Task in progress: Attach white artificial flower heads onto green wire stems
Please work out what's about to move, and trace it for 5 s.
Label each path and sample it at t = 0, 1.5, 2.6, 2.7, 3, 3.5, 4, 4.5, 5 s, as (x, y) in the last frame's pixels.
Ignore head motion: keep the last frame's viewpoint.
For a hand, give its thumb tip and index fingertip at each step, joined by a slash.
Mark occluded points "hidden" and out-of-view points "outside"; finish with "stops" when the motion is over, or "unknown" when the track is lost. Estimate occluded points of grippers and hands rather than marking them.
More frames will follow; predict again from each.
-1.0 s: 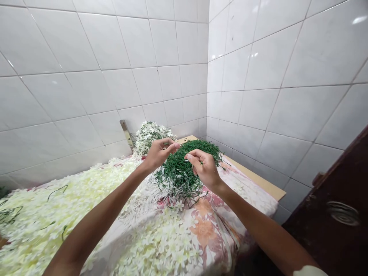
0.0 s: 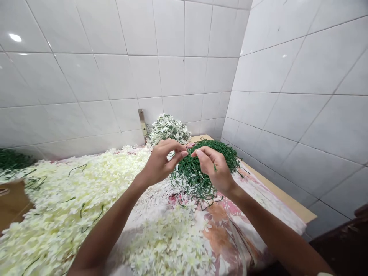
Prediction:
green wire stem: (206, 158) (187, 150) (184, 143) (184, 143) (185, 145) (187, 145) (204, 133) (216, 127) (217, 127)
green wire stem: hidden (176, 156) hidden hidden hidden hidden (164, 161) hidden hidden
left hand: (188, 154)/(187, 156) (173, 137)/(169, 149) (176, 145)/(175, 147) (175, 144)/(174, 149) (175, 146)/(174, 152) (177, 146)/(172, 153) (167, 132)/(163, 144) (192, 131)/(191, 137) (196, 143)/(192, 148)
right hand: (198, 151)/(193, 159) (177, 134)/(184, 152) (175, 136)/(181, 151) (174, 137)/(181, 152) (173, 138)/(182, 152) (174, 139)/(184, 153) (201, 117)/(204, 136) (206, 125)/(209, 134) (209, 125)/(211, 132)

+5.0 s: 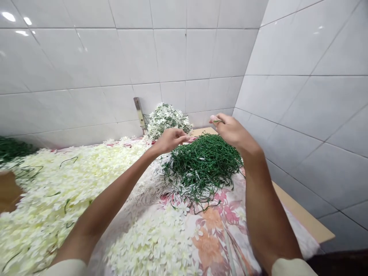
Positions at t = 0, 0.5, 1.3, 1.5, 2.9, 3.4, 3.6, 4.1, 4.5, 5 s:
green wire stem: (219, 121) (212, 126) (332, 197) (341, 238) (220, 236) (216, 236) (217, 236) (215, 237) (224, 238) (224, 239)
left hand: (192, 139)/(188, 144) (19, 153)/(88, 128) (235, 218)/(240, 208) (242, 218)/(245, 209) (205, 215)/(202, 218) (208, 218)/(208, 212) (208, 223)/(206, 218) (207, 224)/(203, 222) (209, 226)/(204, 224) (213, 239)/(214, 226)
right hand: (209, 119)/(211, 126) (208, 118)/(203, 121) (296, 182)/(275, 177) (304, 214)/(293, 210) (212, 227)/(206, 232) (208, 230)/(203, 229) (207, 230)/(201, 230) (207, 232)/(202, 236) (211, 229)/(207, 229) (210, 233)/(210, 234)

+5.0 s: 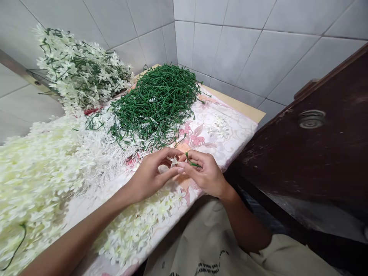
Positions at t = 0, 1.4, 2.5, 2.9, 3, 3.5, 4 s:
left hand: (182, 168)/(181, 157) (170, 160)/(169, 163) (169, 162)/(173, 167) (172, 163)/(169, 169) (173, 164)/(169, 169) (173, 164)/(170, 171) (175, 164)/(172, 172)
right hand: (178, 165)/(180, 165) (180, 167)/(174, 169) (180, 163)/(181, 171) (179, 164)/(183, 173) stops

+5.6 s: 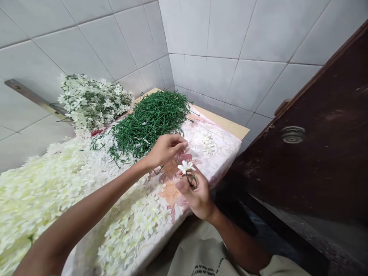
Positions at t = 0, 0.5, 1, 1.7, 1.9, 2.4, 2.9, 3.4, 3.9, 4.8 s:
green wire stem: (191, 179) (193, 177) (193, 183) (188, 181) (172, 181) (172, 180) (173, 186) (175, 183) (170, 186) (172, 193)
white flower head: hidden (172, 170) (174, 173) (170, 177) (158, 172) (157, 171) (166, 179) (159, 176) (164, 174) (168, 178)
left hand: (189, 144)/(186, 149) (175, 170)/(169, 177) (172, 174)/(170, 181) (172, 179)/(169, 181) (158, 174)/(155, 175) (153, 171)/(156, 174) (163, 180)/(161, 183) (161, 171)/(160, 172) (164, 175)/(163, 174) (166, 177)/(166, 179)
right hand: (178, 179)/(177, 177) (178, 173)/(180, 175) (175, 177)/(184, 188) (169, 181)/(175, 186) (163, 181)/(165, 184) (163, 184)/(169, 184) (173, 176)/(168, 182) (170, 189)/(174, 183) (171, 179)/(168, 189) (174, 177)/(172, 188)

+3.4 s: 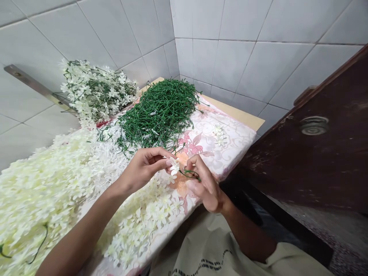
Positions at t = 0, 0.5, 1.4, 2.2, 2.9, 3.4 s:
green wire stem: (190, 174) (184, 177) (187, 184) (187, 186) (189, 192) (189, 194)
white flower head: (174, 167) (179, 165) (183, 169) (181, 170) (181, 172) (180, 173)
left hand: (176, 162)/(175, 163) (180, 166)/(178, 165) (182, 168)/(182, 170) (179, 173)/(183, 163) (178, 171)/(182, 162) (171, 176)/(182, 167)
right hand: (187, 180)/(189, 174) (187, 170)/(182, 180) (190, 168)/(186, 180) (185, 172)/(190, 185) (186, 173)/(192, 186) (183, 174)/(192, 186)

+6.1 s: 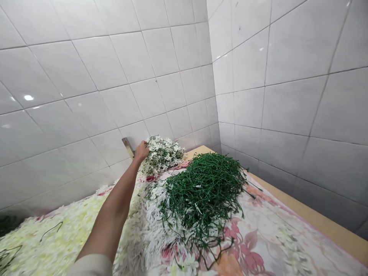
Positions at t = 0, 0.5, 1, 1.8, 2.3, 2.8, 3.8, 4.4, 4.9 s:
green wire stem: hidden hidden hidden (261, 272) outside outside outside outside outside
white flower head: hidden hidden hidden hidden hidden (262, 217) outside outside outside

